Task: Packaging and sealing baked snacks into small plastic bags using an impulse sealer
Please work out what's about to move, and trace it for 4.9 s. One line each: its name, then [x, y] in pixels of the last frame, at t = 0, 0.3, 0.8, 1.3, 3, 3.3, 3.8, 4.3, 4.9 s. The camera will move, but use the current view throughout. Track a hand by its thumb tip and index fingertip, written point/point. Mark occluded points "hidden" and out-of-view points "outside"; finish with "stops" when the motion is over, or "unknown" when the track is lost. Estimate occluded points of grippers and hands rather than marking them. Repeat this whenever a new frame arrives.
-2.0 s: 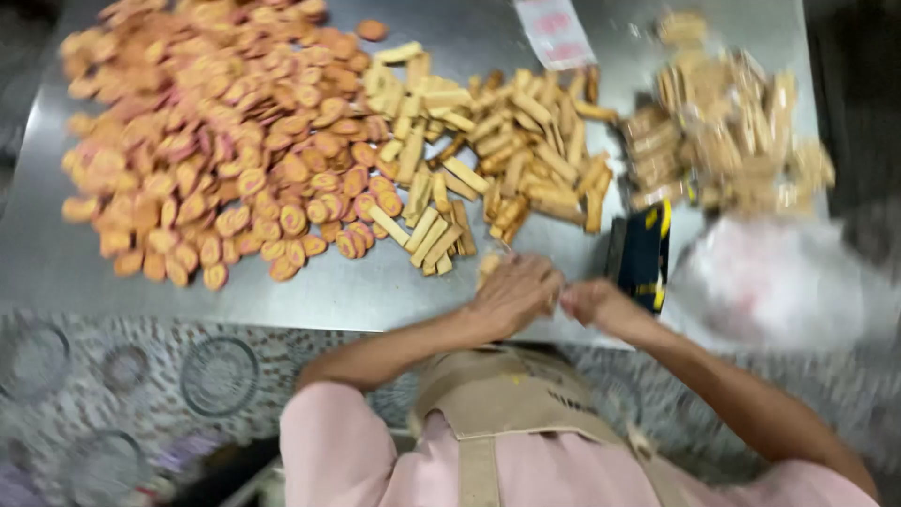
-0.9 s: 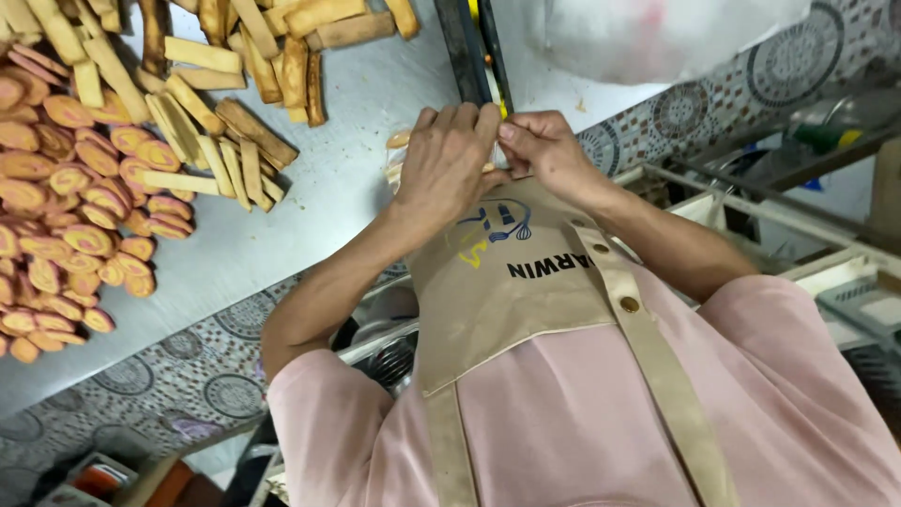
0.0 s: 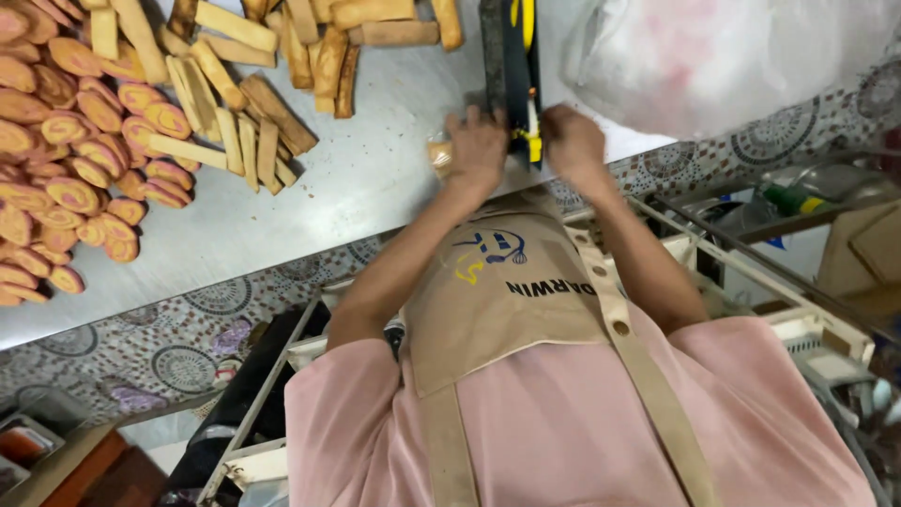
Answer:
filled clear bag of biscuit sticks: [448, 155] [424, 171] [383, 25] outside hidden hidden hidden hidden hidden
filled clear bag of biscuit sticks: hidden hidden hidden hidden hidden [367, 162] [369, 284] [396, 248] [358, 221]
left hand: [487, 140]/[489, 112] [436, 192]/[434, 131] [254, 214]/[207, 167] [174, 157]/[162, 122] [287, 7]/outside [378, 152]/[385, 124] [389, 267]/[411, 257] [419, 228]/[442, 214] [450, 240]/[453, 192]
right hand: [546, 120]/[546, 117] [458, 166]/[451, 133] [444, 58]/[416, 72] outside outside [258, 120]/[278, 122] [324, 271]/[340, 236] [394, 242]/[378, 198] [451, 218]/[460, 227]

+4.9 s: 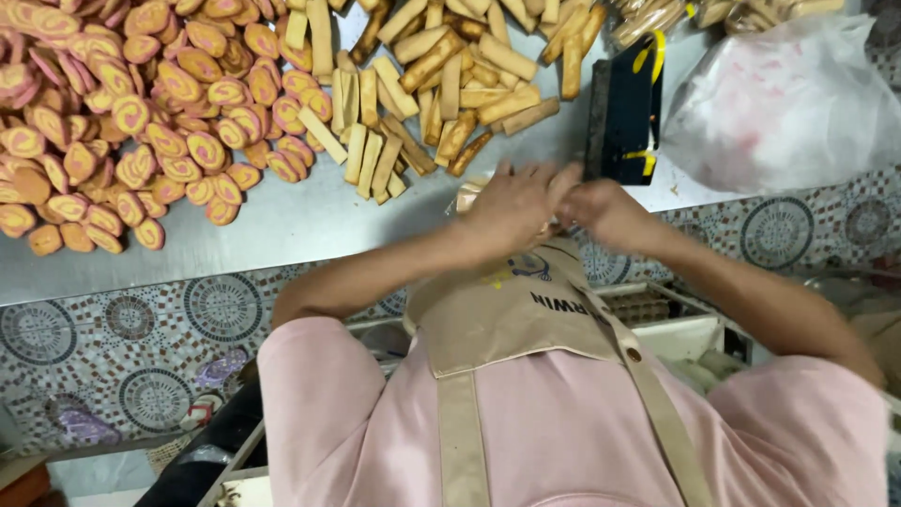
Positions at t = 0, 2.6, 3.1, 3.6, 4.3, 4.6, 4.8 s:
left hand: [557, 226]/[580, 172] [373, 101]/[361, 79] [341, 88]/[344, 84] [372, 78]/[363, 62] outside outside outside
right hand: [563, 204]/[568, 215] outside unknown

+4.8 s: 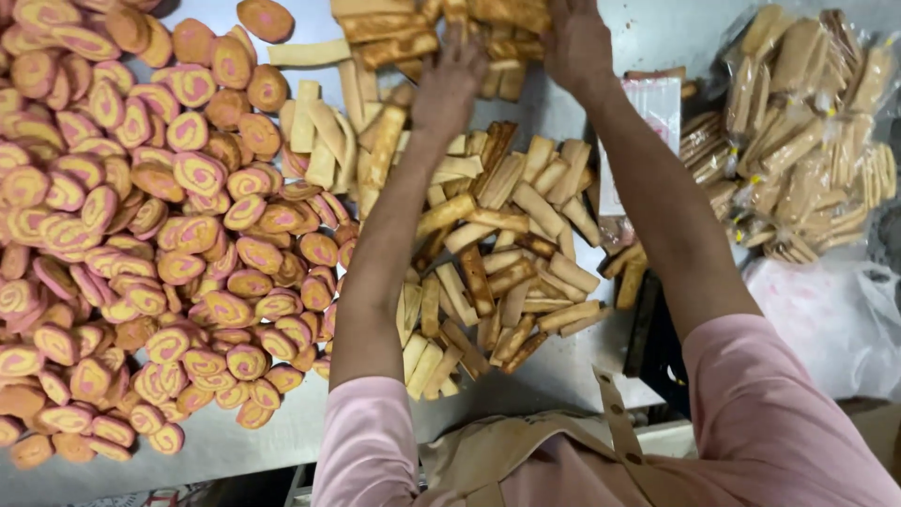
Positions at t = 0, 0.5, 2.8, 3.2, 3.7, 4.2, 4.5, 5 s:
stack of empty plastic bags with pink print: [645, 134] [631, 154] [627, 181] [622, 182] [658, 181] [646, 148] [648, 147] [721, 247]
bunch of browned biscuit sticks: [443, 28] [433, 49] hidden hidden [397, 68] [397, 68] [397, 68] hidden
left hand: [450, 88]/[482, 52] [493, 82]/[493, 19] [458, 165]/[446, 136] [598, 225]/[611, 204] [625, 218]/[623, 191] [642, 202]/[640, 204] [632, 200]/[632, 191] [684, 321]/[679, 303]
right hand: [544, 25]/outside [618, 215]/[626, 138] unknown

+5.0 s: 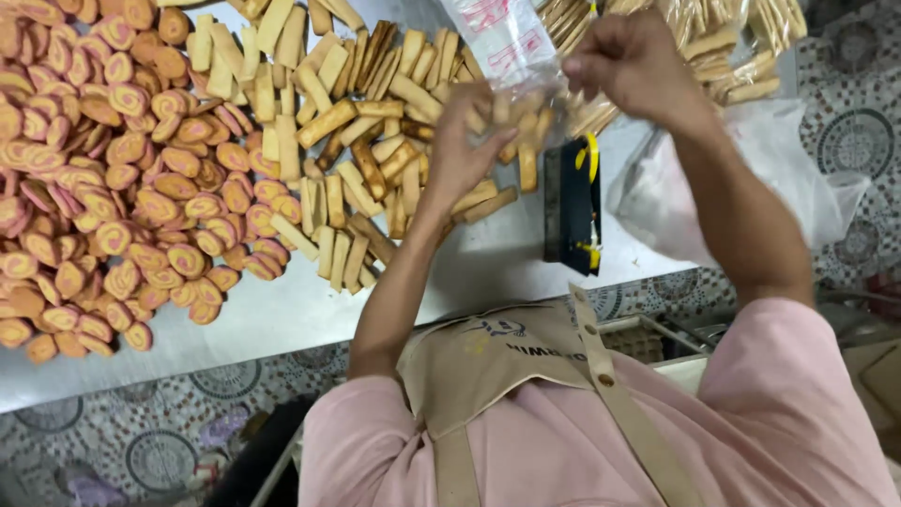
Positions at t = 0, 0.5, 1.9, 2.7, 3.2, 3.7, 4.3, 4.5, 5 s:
small clear plastic bag: [528, 110] [373, 310] [363, 286] [431, 215] [435, 211] [432, 262] [451, 198] [426, 190] [423, 205]
handful of pale biscuit sticks: hidden [340, 262] [386, 313] [440, 233] [424, 216] [415, 271] [445, 213] [421, 211] [412, 219]
left hand: [505, 126]/[497, 108] [352, 301]/[344, 303] [344, 264]/[345, 265] [450, 248]/[446, 247] [461, 277]/[457, 286] [385, 312]/[373, 272] [381, 167]/[392, 151] [365, 188]/[396, 162] [368, 177]/[403, 175]
right hand: [557, 67]/[565, 79] [390, 295]/[409, 303] [408, 317]/[407, 302] [460, 247]/[475, 232] [463, 231]/[468, 217] [428, 284]/[445, 268] [458, 227]/[466, 221] [438, 217]/[452, 212] [437, 222]/[434, 235]

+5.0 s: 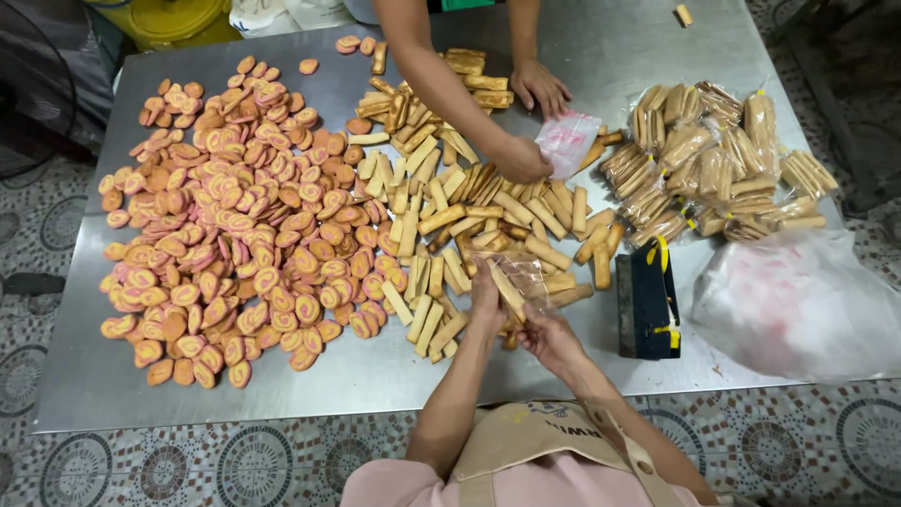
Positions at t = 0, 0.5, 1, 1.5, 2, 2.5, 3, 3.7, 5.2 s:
small clear plastic bag: [515, 284] [504, 280] [498, 284] [498, 281] [507, 282] [521, 277] [499, 315] [457, 331] [422, 281]
handful of pale biscuit sticks: [507, 290] [498, 289] [491, 280] [499, 292] [510, 301] [513, 298] [487, 331] [450, 335] [422, 294]
left hand: [478, 250]/[502, 257] [478, 271]/[505, 281] [495, 278]/[507, 286] [483, 270]/[531, 285] [486, 264]/[514, 274] [504, 276]/[511, 272] [488, 312]/[491, 309] [437, 303]/[444, 310] [398, 268]/[414, 272]
right hand: [524, 303]/[519, 317] [511, 298]/[516, 297] [507, 301]/[515, 292] [511, 313]/[516, 294] [522, 300]/[517, 299] [525, 292]/[527, 289] [513, 340]/[511, 330] [456, 365]/[452, 369] [555, 303]/[554, 294]

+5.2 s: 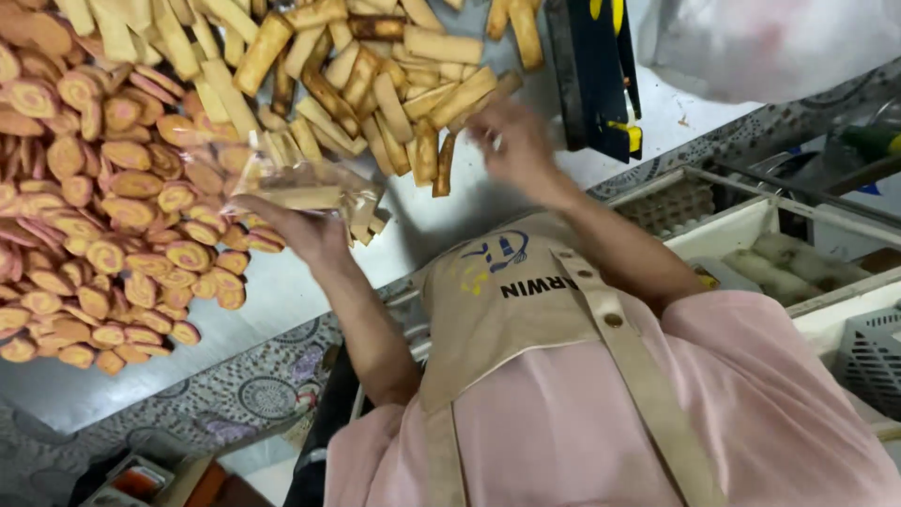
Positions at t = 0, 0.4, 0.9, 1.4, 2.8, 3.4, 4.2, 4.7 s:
small clear plastic bag: [289, 183] [302, 188] [312, 164] [296, 96] [333, 116] [311, 145] [355, 130] [394, 139]
handful of pale biscuit sticks: [298, 199] [306, 206] [324, 184] [286, 113] [277, 125] [263, 133] [343, 158] [377, 160]
handful of golden biscuit sticks: [486, 99] [486, 99] [435, 118] [392, 206] [289, 311] [288, 316] [304, 237] [323, 253]
left hand: [242, 197]/[273, 167] [256, 204]/[286, 178] [259, 179]/[300, 143] [205, 106]/[250, 56] [294, 127]/[323, 107] [214, 151]/[279, 72] [291, 130]/[326, 89] [307, 126]/[351, 96]
right hand: [467, 138]/[461, 128] [471, 55]/[469, 41] [483, 94]/[481, 78] [455, 161]/[469, 141] [410, 179]/[394, 154] [384, 210]/[370, 178] [416, 187]/[387, 176] [420, 188]/[396, 172]

